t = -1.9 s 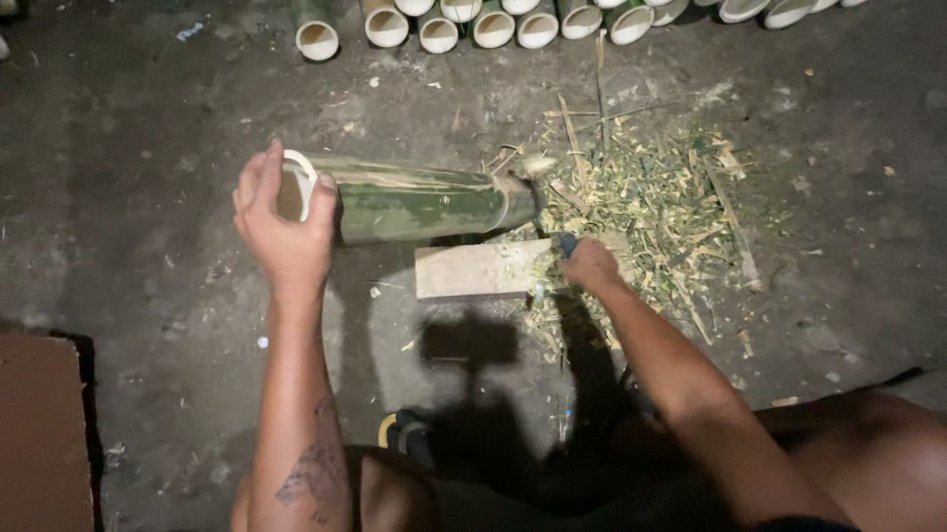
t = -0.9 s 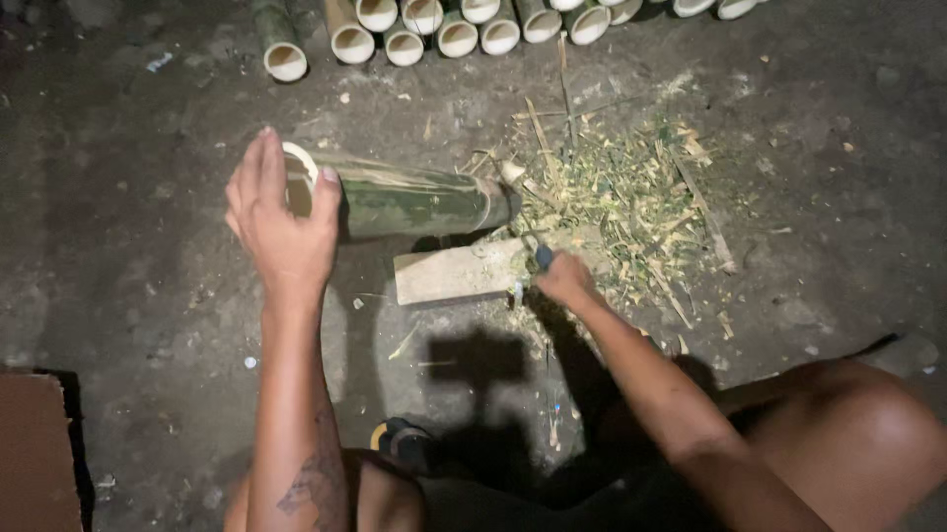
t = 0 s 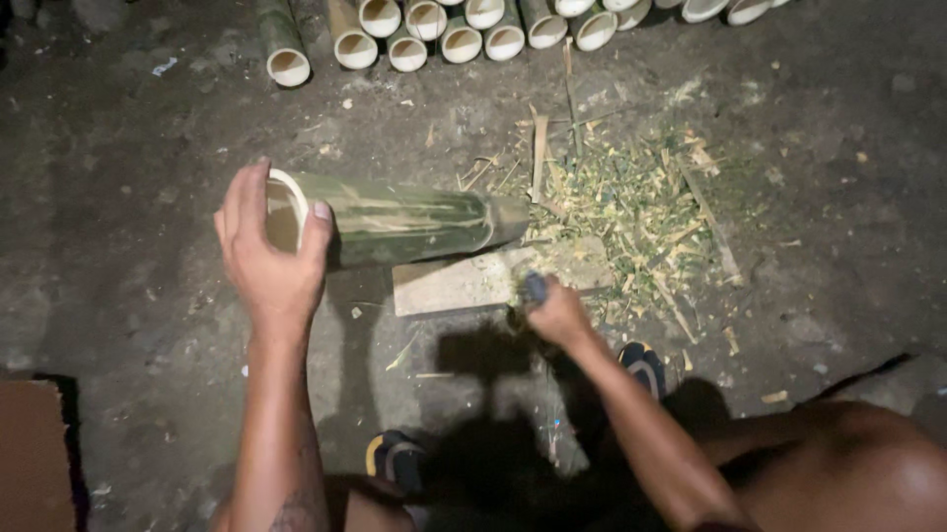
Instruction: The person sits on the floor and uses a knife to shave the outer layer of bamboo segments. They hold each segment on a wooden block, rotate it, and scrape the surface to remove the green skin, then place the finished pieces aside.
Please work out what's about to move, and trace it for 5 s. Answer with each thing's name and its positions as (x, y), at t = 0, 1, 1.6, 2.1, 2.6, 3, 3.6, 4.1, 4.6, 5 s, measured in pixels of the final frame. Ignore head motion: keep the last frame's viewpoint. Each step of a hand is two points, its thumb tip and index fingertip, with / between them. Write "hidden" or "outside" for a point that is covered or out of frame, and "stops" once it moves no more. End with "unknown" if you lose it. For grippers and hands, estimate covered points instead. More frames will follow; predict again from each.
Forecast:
green bamboo segment: (388, 222) (381, 217) (378, 215) (378, 216) (369, 217) (371, 232) (395, 262) (380, 256) (378, 238) (379, 245)
long knife with blue-gray handle: (521, 263) (461, 230) (512, 246) (457, 255) (501, 233) (509, 250) (550, 277) (505, 264) (497, 246) (513, 244)
left hand: (321, 208)/(266, 164) (305, 207)/(259, 166) (288, 196)/(242, 162) (275, 189)/(227, 178) (262, 194)/(217, 188) (283, 207)/(227, 192) (376, 268)/(304, 198) (346, 294)/(279, 187) (322, 234)/(276, 186) (316, 231)/(275, 186)
right hand: (528, 300)/(533, 285) (505, 288)/(506, 272) (515, 283)/(521, 275) (488, 301)/(484, 285) (505, 289)/(513, 275) (522, 294)/(530, 283) (555, 333)/(559, 323) (513, 316)/(524, 296) (499, 296)/(507, 270) (499, 278)/(515, 271)

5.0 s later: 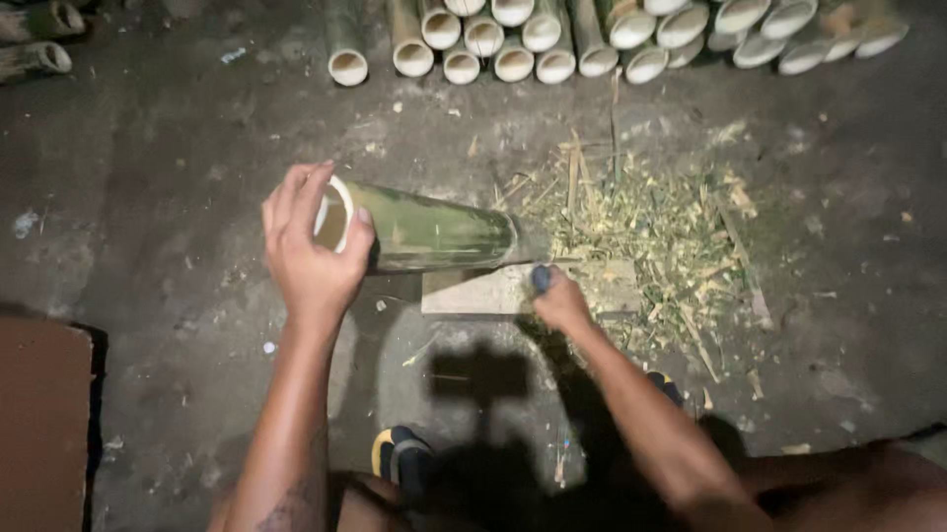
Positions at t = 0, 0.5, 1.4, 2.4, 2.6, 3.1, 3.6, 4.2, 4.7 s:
green bamboo segment: (417, 231) (408, 214) (406, 214) (416, 222) (425, 224) (418, 237) (427, 232) (421, 228) (417, 225)
long knife with blue-gray handle: (533, 254) (512, 245) (515, 254) (547, 278) (553, 285) (557, 297) (479, 264) (531, 247) (529, 260)
left hand: (362, 209)/(333, 163) (343, 191)/(304, 150) (339, 184)/(303, 152) (347, 182)/(298, 151) (371, 196)/(321, 155) (384, 238)/(324, 165) (375, 207)/(340, 162) (358, 198)/(325, 153) (344, 189)/(314, 153)
right hand: (515, 285)/(531, 280) (507, 293)/(525, 272) (524, 294)/(529, 277) (550, 320)/(561, 308) (565, 336)/(567, 329) (556, 344)/(561, 336) (515, 318)/(517, 291) (525, 300)/(535, 290) (536, 300)/(545, 288)

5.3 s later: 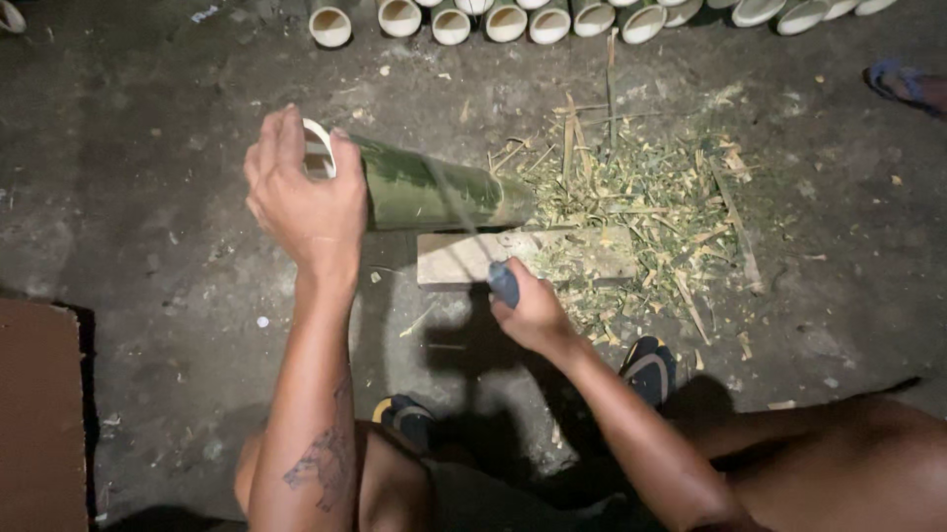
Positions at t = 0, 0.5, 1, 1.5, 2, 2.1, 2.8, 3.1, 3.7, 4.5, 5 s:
green bamboo segment: (408, 188) (409, 188) (404, 191) (413, 182) (403, 180) (397, 174) (425, 192) (418, 176) (431, 196) (422, 185) (414, 178)
long knife with blue-gray handle: (473, 233) (511, 248) (541, 253) (522, 251) (483, 247) (506, 223) (545, 258) (558, 272) (525, 194) (452, 212) (452, 206)
left hand: (337, 144)/(296, 117) (331, 148)/(295, 119) (330, 136)/(287, 109) (342, 123)/(292, 96) (327, 121)/(280, 108) (326, 122)/(279, 108) (375, 150)/(325, 98) (386, 175)/(309, 99) (392, 201)/(343, 144) (375, 180)/(333, 132) (363, 165)/(315, 125)
right hand: (510, 302)/(508, 283) (521, 287)/(525, 268) (540, 290)/(545, 279) (521, 293)/(526, 277) (511, 295)/(516, 280) (513, 302)/(520, 287) (538, 306)/(550, 298) (558, 327)/(578, 312) (518, 257)/(528, 256) (498, 282)/(505, 267) (502, 282)/(507, 273)

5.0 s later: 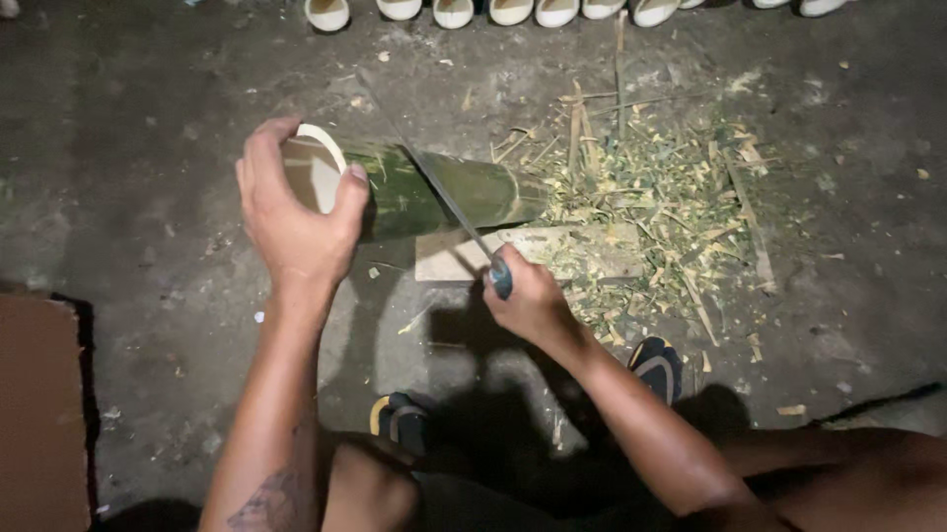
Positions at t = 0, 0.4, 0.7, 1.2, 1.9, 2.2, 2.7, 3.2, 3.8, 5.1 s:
green bamboo segment: (405, 188) (393, 203) (402, 206) (399, 208) (410, 198) (392, 188) (386, 198) (377, 192) (385, 200) (387, 208)
long knife with blue-gray handle: (451, 207) (463, 224) (527, 237) (511, 219) (555, 246) (554, 246) (501, 203) (515, 191) (525, 226) (556, 262)
left hand: (350, 175)/(297, 133) (331, 182)/(280, 141) (322, 184)/(272, 149) (321, 177)/(268, 153) (378, 163)/(313, 129) (359, 177)/(261, 115) (351, 208)/(304, 139) (331, 189)/(285, 140) (316, 185)/(276, 134) (322, 174)/(221, 180)
right hand: (504, 287)/(509, 277) (503, 276)/(510, 260) (526, 270)/(543, 244) (519, 271)/(525, 260) (544, 294)/(555, 305) (557, 303)/(564, 309) (507, 241)/(521, 241) (517, 257)/(528, 254) (528, 260)/(539, 247) (563, 302)/(571, 306)

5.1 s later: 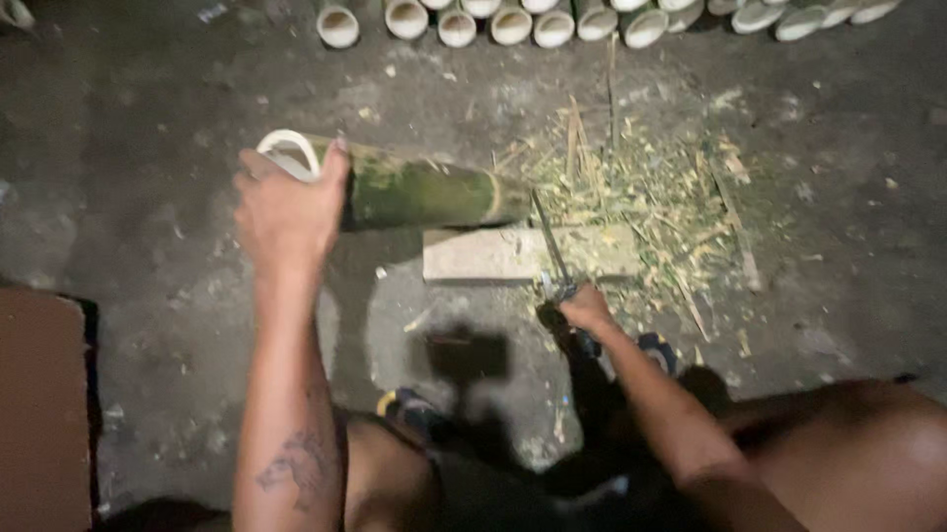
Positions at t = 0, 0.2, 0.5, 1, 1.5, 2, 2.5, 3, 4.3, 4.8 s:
green bamboo segment: (397, 189) (422, 169) (436, 173) (420, 173) (421, 170) (403, 161) (400, 156) (400, 172) stops
long knife with blue-gray handle: (553, 254) (562, 251) (515, 212) (466, 185) (519, 225) (535, 215) (517, 196) (531, 235) (486, 199) (470, 180)
left hand: (337, 153)/(239, 157) (387, 181)/(302, 101) (400, 155)/(360, 96) (359, 146)/(334, 103) (355, 145)/(333, 102) (336, 131)/(313, 95) (325, 110)/(297, 80) (315, 125)/(283, 100) (382, 159)/(316, 93) (376, 168)/(320, 99)
right hand: (560, 293)/(568, 297) (561, 302)/(566, 305) (525, 282)/(532, 273) (509, 259)/(515, 248) (528, 264)/(532, 260) (525, 270)/(539, 271) (508, 262)/(519, 257) (528, 270)/(536, 263) (502, 272)/(515, 262) (496, 261)/(506, 257)

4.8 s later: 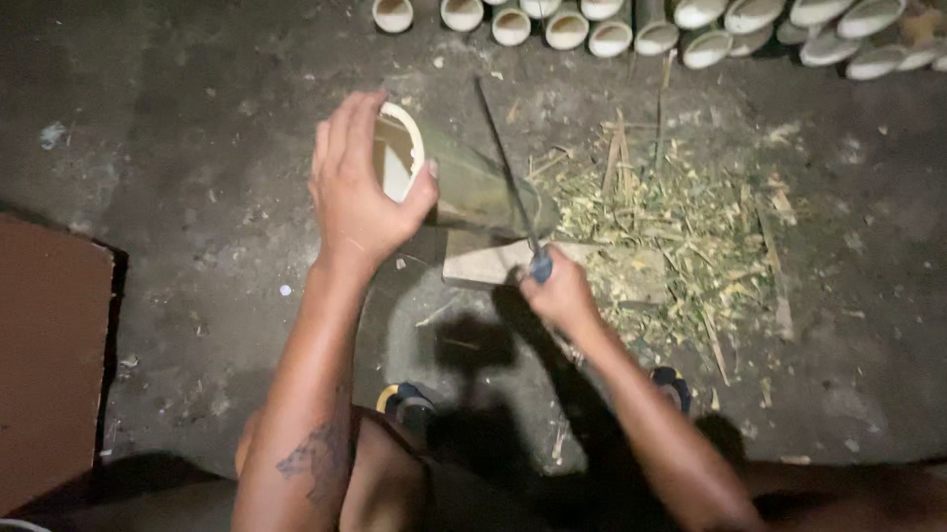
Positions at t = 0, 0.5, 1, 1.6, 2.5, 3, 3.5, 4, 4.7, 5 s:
green bamboo segment: (456, 177) (453, 170) (446, 176) (441, 185) (484, 190) (476, 190) (466, 176) (456, 171) stops
long knife with blue-gray handle: (513, 189) (520, 197) (498, 203) (566, 232) (553, 217) (521, 209) (557, 241) (578, 210) (582, 224) (517, 220)
left hand: (426, 171)/(381, 97) (419, 152)/(369, 89) (400, 149)/(351, 102) (383, 153)/(333, 111) (460, 185)/(419, 107) (432, 173)/(403, 113) (412, 159)/(376, 100) (405, 164)/(370, 99) (406, 164)/(379, 101) (385, 147)/(357, 103)
right hand: (529, 275)/(540, 271) (534, 293)/(545, 292) (530, 292)/(540, 285) (557, 285)/(565, 281) (545, 300)/(560, 293) (544, 297)/(554, 291) (557, 286)/(563, 278) (574, 273)/(583, 267) (591, 279)/(604, 273) (548, 277)/(555, 267)

